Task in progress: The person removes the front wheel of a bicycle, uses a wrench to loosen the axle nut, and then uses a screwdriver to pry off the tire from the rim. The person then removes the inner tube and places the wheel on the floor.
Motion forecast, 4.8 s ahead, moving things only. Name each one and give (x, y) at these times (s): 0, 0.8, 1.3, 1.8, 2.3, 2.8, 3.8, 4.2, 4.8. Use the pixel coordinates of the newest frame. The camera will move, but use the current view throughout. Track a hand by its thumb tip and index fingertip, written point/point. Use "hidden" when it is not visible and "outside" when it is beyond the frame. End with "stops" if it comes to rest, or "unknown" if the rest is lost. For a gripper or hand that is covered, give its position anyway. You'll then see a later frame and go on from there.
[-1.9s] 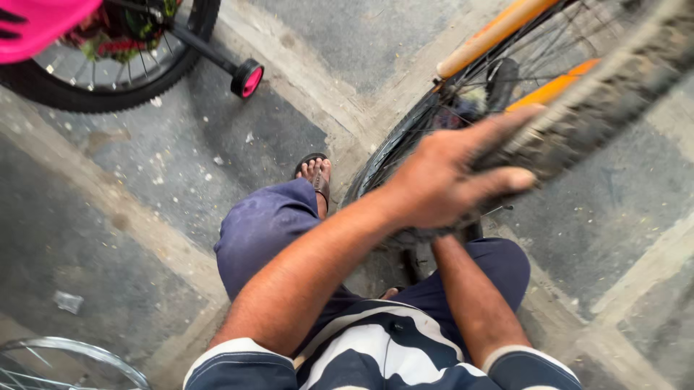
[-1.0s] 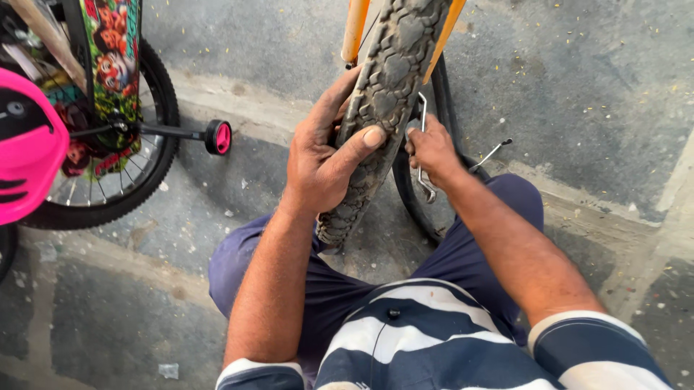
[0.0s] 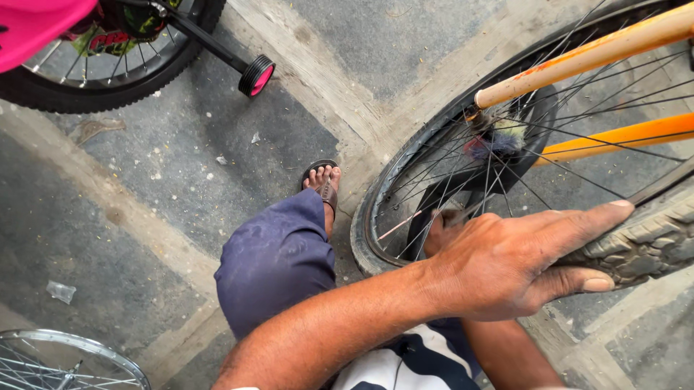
bicycle front wheel with knobby tire: (520, 152) (514, 254) (582, 291) (634, 243) (539, 150) (483, 178) (501, 190) (513, 197) (506, 187)
small metal axle nut: hidden hidden hidden hidden (603, 209) (501, 102) hidden hidden (487, 126)
left hand: (605, 291)/(616, 205) (536, 257)/(546, 220) (574, 332)/(588, 264) (632, 288)/(647, 211) (552, 166)/(549, 100) (483, 115)/(507, 79) (435, 108)/(439, 105) (434, 101)/(442, 93) (468, 136)/(490, 105)
right hand: (461, 218)/(452, 201) (452, 226)/(460, 221) (421, 223)/(430, 214) (404, 218)/(409, 204) (575, 204)/(608, 203) (512, 111)/(524, 102) (539, 162)/(549, 149) (540, 153)/(544, 143) (494, 142)/(543, 131)

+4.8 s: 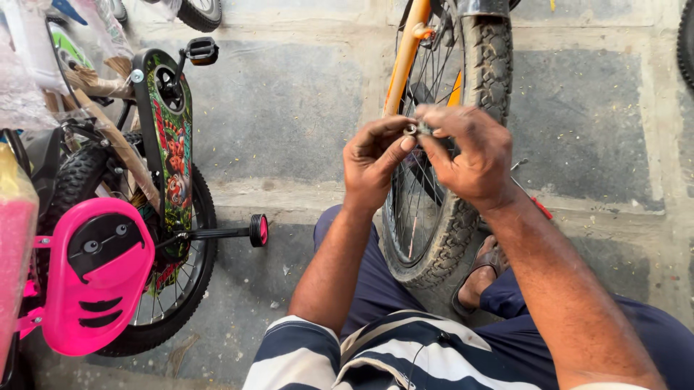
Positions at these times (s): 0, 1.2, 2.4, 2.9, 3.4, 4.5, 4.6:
bicycle front wheel with knobby tire: (447, 146) (450, 148) (457, 148) (459, 149) (457, 141) (453, 165) (450, 167)
small metal axle nut: (411, 129) (377, 136) (379, 137) (381, 136) (381, 141) (373, 153) (372, 154)
left hand: (409, 140)/(404, 117) (377, 139)/(375, 132) (377, 140)/(371, 129) (378, 142)/(372, 127) (379, 142)/(379, 146) (375, 143)/(369, 134) (376, 142)/(373, 139)
right hand: (422, 132)/(432, 112) (432, 122)/(448, 99) (436, 121)/(453, 100) (440, 120)/(455, 101) (437, 130)/(453, 107) (425, 154)/(434, 131) (425, 154)/(433, 132)

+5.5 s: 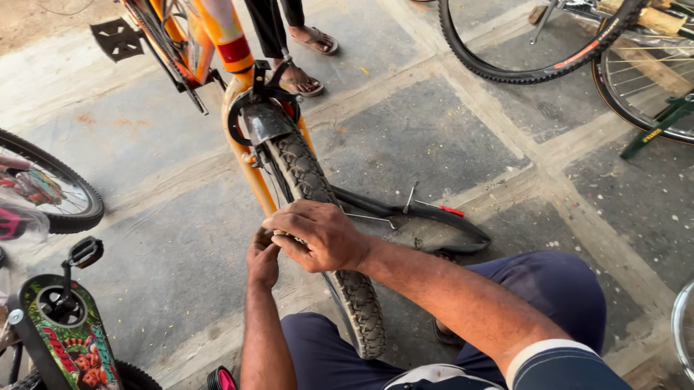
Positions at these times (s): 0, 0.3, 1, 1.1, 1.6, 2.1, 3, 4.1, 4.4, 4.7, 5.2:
bicycle front wheel with knobby tire: (320, 227) (325, 223) (320, 204) (320, 204) (320, 204) (320, 204) (320, 204) (326, 205) (323, 200) (316, 198) (313, 199)
silver offset ring wrench: (368, 218) (368, 218) (368, 218) (368, 218) (368, 206) (368, 212) hidden (296, 254) (292, 251) (271, 217) (282, 241)
small metal axle nut: hidden hidden hidden hidden hidden hidden hidden (288, 217) (289, 212) (294, 214) (274, 215)
left hand: (281, 239)/(277, 226) (282, 243)/(280, 235) (277, 231)/(269, 223) (282, 233)/(273, 224) (283, 238)/(271, 231) (282, 237)/(273, 231) (254, 245)/(240, 221) (290, 236)/(287, 236) (292, 236)/(289, 240) (274, 215)/(275, 204) (259, 238)/(293, 240)
right hand: (276, 240)/(268, 223) (279, 237)/(275, 218) (391, 226)/(396, 219) (387, 231)/(391, 223) (387, 223)/(385, 222) (389, 234)/(386, 223) (344, 219)/(343, 212) (277, 200)/(281, 190) (271, 198)/(274, 187) (266, 199)/(270, 189) (265, 199)/(270, 187)

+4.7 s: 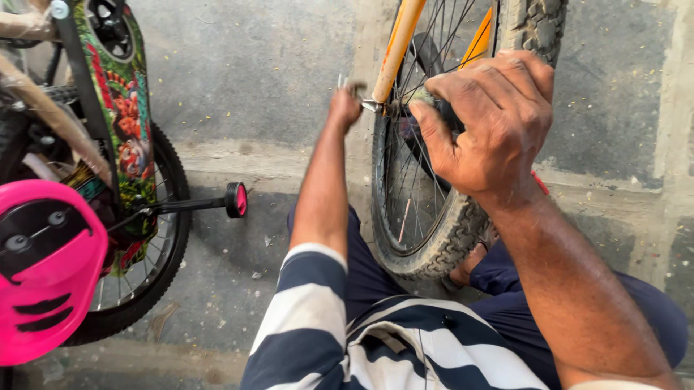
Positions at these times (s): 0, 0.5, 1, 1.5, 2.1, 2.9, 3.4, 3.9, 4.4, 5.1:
silver offset ring wrench: (352, 95) (364, 140) (354, 71) (360, 137) (350, 93) (359, 52) (358, 153) (361, 131) (353, 154) (357, 129)
left hand: (358, 96)/(365, 83) (346, 125)/(378, 149) (330, 52)/(366, 72) (344, 139)/(375, 151) (318, 74)/(370, 93) (366, 31)/(371, 34) (351, 131)/(362, 121) (373, 107)/(370, 98) (372, 100)/(369, 113) (369, 106)/(367, 104)
right hand: (420, 103)/(436, 91) (418, 102)/(437, 89) (419, 101)/(434, 90) (423, 99)/(439, 91) (426, 94)/(442, 88) (424, 93)/(435, 88) (436, 100)/(443, 93) (434, 88)/(446, 86) stops

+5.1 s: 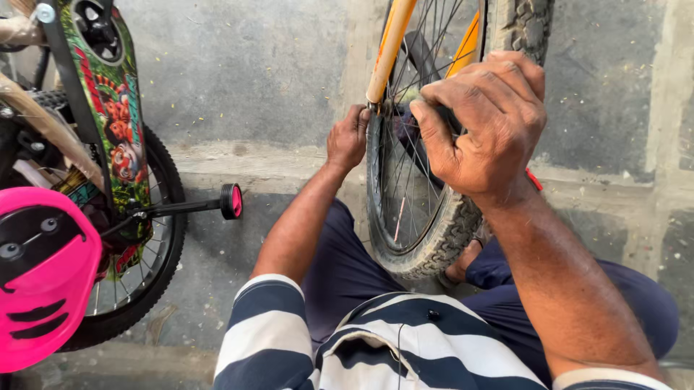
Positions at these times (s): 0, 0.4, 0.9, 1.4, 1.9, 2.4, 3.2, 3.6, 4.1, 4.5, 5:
bicycle front wheel with knobby tire: (442, 125) (449, 125) (455, 115) (452, 125) (444, 115) (440, 102) (444, 116) (438, 111) (433, 110) (436, 118) (438, 115)
silver offset ring wrench: (356, 135) (354, 158) (361, 131) (351, 163) (355, 151) (359, 129) (355, 150) (358, 162) (358, 131) (350, 159) (343, 152)
left hand: (367, 112)/(365, 110) (363, 104)/(367, 116) (369, 110)/(365, 107) (365, 102)/(366, 116) (378, 111)/(374, 122) (369, 115)/(363, 104) (378, 117)/(372, 125) (370, 126)/(361, 120) (360, 117)/(360, 102) (362, 113)/(361, 116) (367, 120)/(367, 126)

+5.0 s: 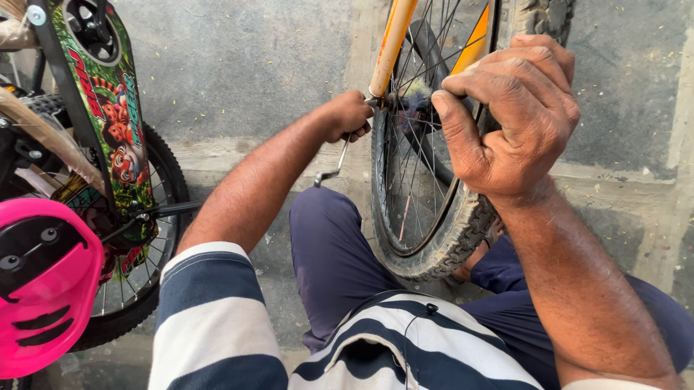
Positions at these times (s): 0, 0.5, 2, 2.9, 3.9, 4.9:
bicycle front wheel with knobby tire: (453, 121) (456, 119) (462, 148) (455, 113) (438, 153) (451, 112)
silver offset ring wrench: (346, 146) (357, 144) (356, 153) (362, 151) (358, 156) (361, 146)
left hand: (372, 114)/(371, 120) (375, 135)/(362, 141) (372, 115)/(372, 110) (367, 144)/(360, 159) (371, 124)/(372, 112) (374, 149)/(361, 153)
right hand: (442, 96)/(451, 89) (437, 93)/(450, 89) (449, 96)/(464, 93) (424, 106)/(439, 101) (428, 118)/(446, 120) (423, 116)/(456, 137)

